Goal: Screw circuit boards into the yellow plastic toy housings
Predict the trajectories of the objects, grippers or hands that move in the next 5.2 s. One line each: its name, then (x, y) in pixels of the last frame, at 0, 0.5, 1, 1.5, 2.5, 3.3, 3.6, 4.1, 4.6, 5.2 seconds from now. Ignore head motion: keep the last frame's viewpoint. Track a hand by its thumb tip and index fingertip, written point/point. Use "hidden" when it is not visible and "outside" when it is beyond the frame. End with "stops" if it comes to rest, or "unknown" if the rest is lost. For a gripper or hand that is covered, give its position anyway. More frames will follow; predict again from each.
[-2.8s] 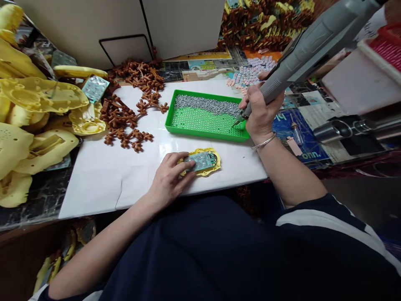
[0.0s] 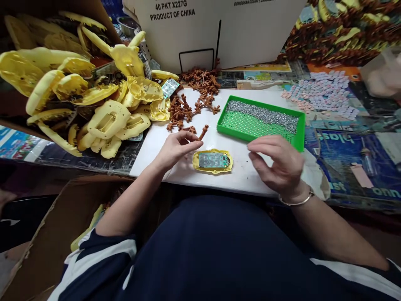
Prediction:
yellow toy housing with circuit board: (212, 161) (218, 161) (219, 162) (219, 161) (221, 161) (222, 161) (221, 162) (120, 203) (118, 220) (118, 220)
brown plastic antler piece: (200, 135) (223, 148) (229, 152) (237, 155) (233, 160) (233, 163) (234, 162) (133, 196) (130, 212) hidden
yellow plastic toy housing: hidden hidden hidden hidden hidden hidden hidden (14, 70) (14, 70) outside
left hand: (204, 144)/(197, 143) (226, 161)/(217, 154) (229, 161)/(225, 155) (223, 164)/(225, 157) (222, 163)/(222, 163) (223, 163)/(222, 163) (226, 174)/(223, 160) (121, 211)/(129, 194) (69, 180)/(60, 180) (16, 67)/outside
right hand: (249, 154)/(245, 152) (238, 145)/(239, 137) (242, 156)/(234, 151) (238, 161)/(237, 161) (234, 151)/(232, 148) (230, 152)/(229, 155) (228, 153)/(230, 145) (234, 157)/(231, 156) (233, 155)/(230, 157) (234, 158)/(230, 159)

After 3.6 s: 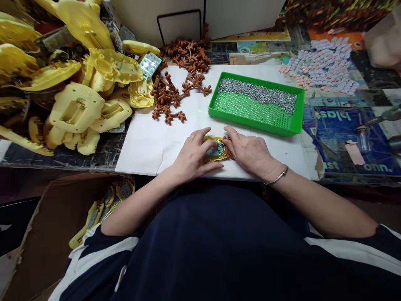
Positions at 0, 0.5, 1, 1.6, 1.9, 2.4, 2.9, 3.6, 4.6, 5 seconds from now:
yellow toy housing with circuit board: (214, 150) (110, 201) (114, 216) stops
brown plastic antler piece: (228, 148) (121, 194) (123, 208) hidden hidden hidden hidden hidden hidden hidden
yellow plastic toy housing: hidden outside outside outside hidden (172, 53) (201, 142) (205, 142) (204, 144) (202, 143)
circuit board with gray keypad: hidden hidden hidden hidden outside (210, 131) (235, 147) (196, 146) (192, 137) (183, 142)
small round black speaker: hidden hidden hidden hidden outside (238, 155) (223, 159) (221, 158) (212, 168) (208, 135)
left hand: (220, 162)/(217, 147) (106, 213)/(116, 192) (44, 183)/(33, 184) outside unknown
right hand: (221, 140)/(223, 131) (227, 143)/(224, 142) (226, 142)/(224, 144) (227, 145)/(223, 146) (228, 144)/(224, 147) (219, 109)/(210, 111) (242, 146)/(234, 141) (219, 159)/(221, 154) (214, 169)/(211, 166) (210, 136)/(205, 136)

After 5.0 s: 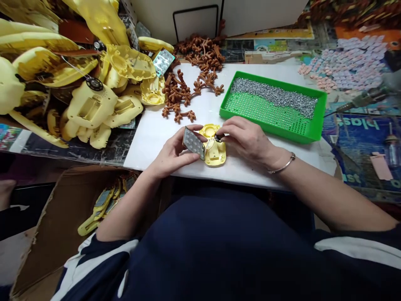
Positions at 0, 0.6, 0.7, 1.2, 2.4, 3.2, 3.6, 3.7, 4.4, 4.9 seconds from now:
yellow plastic toy housing: (213, 145) (207, 168) (207, 167) (209, 163) (214, 158) (219, 156) stops
circuit board with gray keypad: (194, 143) (188, 152) (192, 157) (200, 166) (229, 129) (235, 138) (237, 135) (237, 136) (237, 139) (244, 151)
small round black speaker: (219, 137) (216, 148) (215, 151) (217, 155) (220, 154) (219, 152) (220, 152) (221, 153) stops
left hand: (204, 157)/(203, 130) (202, 162)/(189, 136) (206, 168)/(193, 142) (211, 177)/(204, 151) (227, 162)/(209, 126) (222, 159)/(218, 162) (221, 156)/(216, 162) (219, 156)/(214, 163) (218, 154)/(216, 157) (219, 155)/(215, 160)
right hand: (221, 138)/(216, 138) (217, 148)/(213, 148) (217, 150)/(212, 150) (221, 151)/(217, 155) (224, 132)/(227, 129) (230, 141)/(237, 138) (231, 139)/(237, 135) (230, 140)/(238, 135) (231, 145)/(237, 138) (239, 153)/(236, 154)

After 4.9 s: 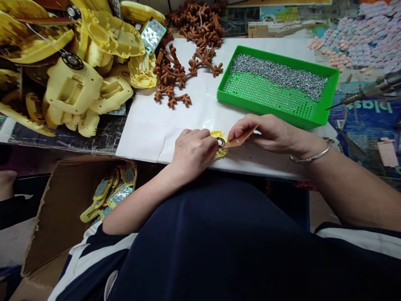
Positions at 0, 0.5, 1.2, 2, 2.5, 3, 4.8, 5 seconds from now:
yellow plastic toy housing: (217, 144) (215, 144) (208, 144) (209, 145) (205, 146) (200, 147) (216, 145) (217, 146)
circuit board with gray keypad: (242, 137) (235, 136) (222, 129) (217, 132) (210, 138) (208, 142) (216, 144) (217, 145)
left hand: (216, 142)/(211, 148) (217, 146)/(213, 152) (212, 157)/(218, 151) (213, 157)/(219, 152) (201, 158)/(196, 131) (207, 161)/(188, 119) (216, 159)/(218, 148) (213, 158)/(218, 149)
right hand: (236, 140)/(233, 140) (233, 139)/(233, 136) (221, 131)/(223, 130) (218, 132)/(220, 132) (208, 136)/(209, 134) (208, 151)/(201, 139) unknown

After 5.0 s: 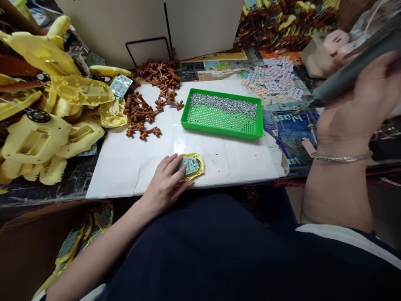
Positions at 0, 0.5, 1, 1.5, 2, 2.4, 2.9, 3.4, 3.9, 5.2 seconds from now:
gray electric screwdriver: (360, 67) (324, 40) (312, 53) (309, 59) (269, 99) (256, 103) (260, 91) (334, 36) (315, 51) (249, 120)
yellow plastic toy housing: (188, 167) (207, 164) (207, 163) (206, 164) (207, 164) (207, 164) (206, 165) (207, 163) (217, 158) (209, 162)
circuit board with gray keypad: (188, 166) (207, 163) (207, 163) (207, 162) (207, 163) (207, 163) (206, 164) (207, 163) (217, 157) (210, 161)
left hand: (187, 178)/(189, 170) (202, 169)/(207, 167) (202, 170)/(207, 166) (203, 170)/(202, 172) (202, 169)/(202, 173) (203, 170)/(203, 172) (203, 170)/(203, 172) (195, 169)/(200, 163) (206, 166)/(211, 159) (207, 169)/(208, 157)
right hand: (243, 126)/(240, 102) (272, 69)/(268, 46) (263, 78)/(261, 60) (264, 74)/(266, 50) (231, 111)/(230, 103) (214, 130)/(225, 110) (217, 132)/(223, 120) (278, 73)/(278, 79) (258, 86)/(260, 83) (208, 145)/(204, 123)

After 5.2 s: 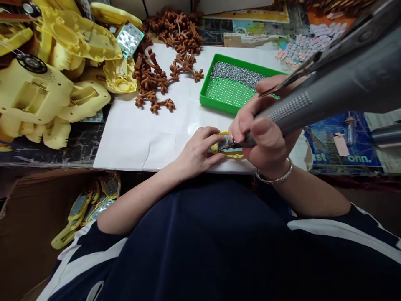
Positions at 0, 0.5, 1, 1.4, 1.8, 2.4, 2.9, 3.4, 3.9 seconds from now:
gray electric screwdriver: (329, 88) (319, 91) (346, 73) hidden (383, 58) outside stops
yellow plastic toy housing: (227, 146) (226, 146) (225, 146) (230, 142) (187, 142) (187, 142) (196, 140) stops
circuit board with gray keypad: (228, 145) (225, 145) (227, 143) (229, 141) (187, 140) (187, 140) (196, 141) stops
brown plastic antler piece: hidden hidden hidden (151, 101) (150, 99) (187, 84) (211, 128) (206, 131) (208, 135)
left hand: (224, 154)/(227, 141) (224, 154)/(227, 141) (225, 153)/(227, 142) (218, 155)/(221, 141) (160, 114)/(163, 114) (194, 93)/(187, 99) (201, 147)/(201, 134) stops
right hand: (251, 122)/(242, 94) (240, 130)/(239, 103) unknown

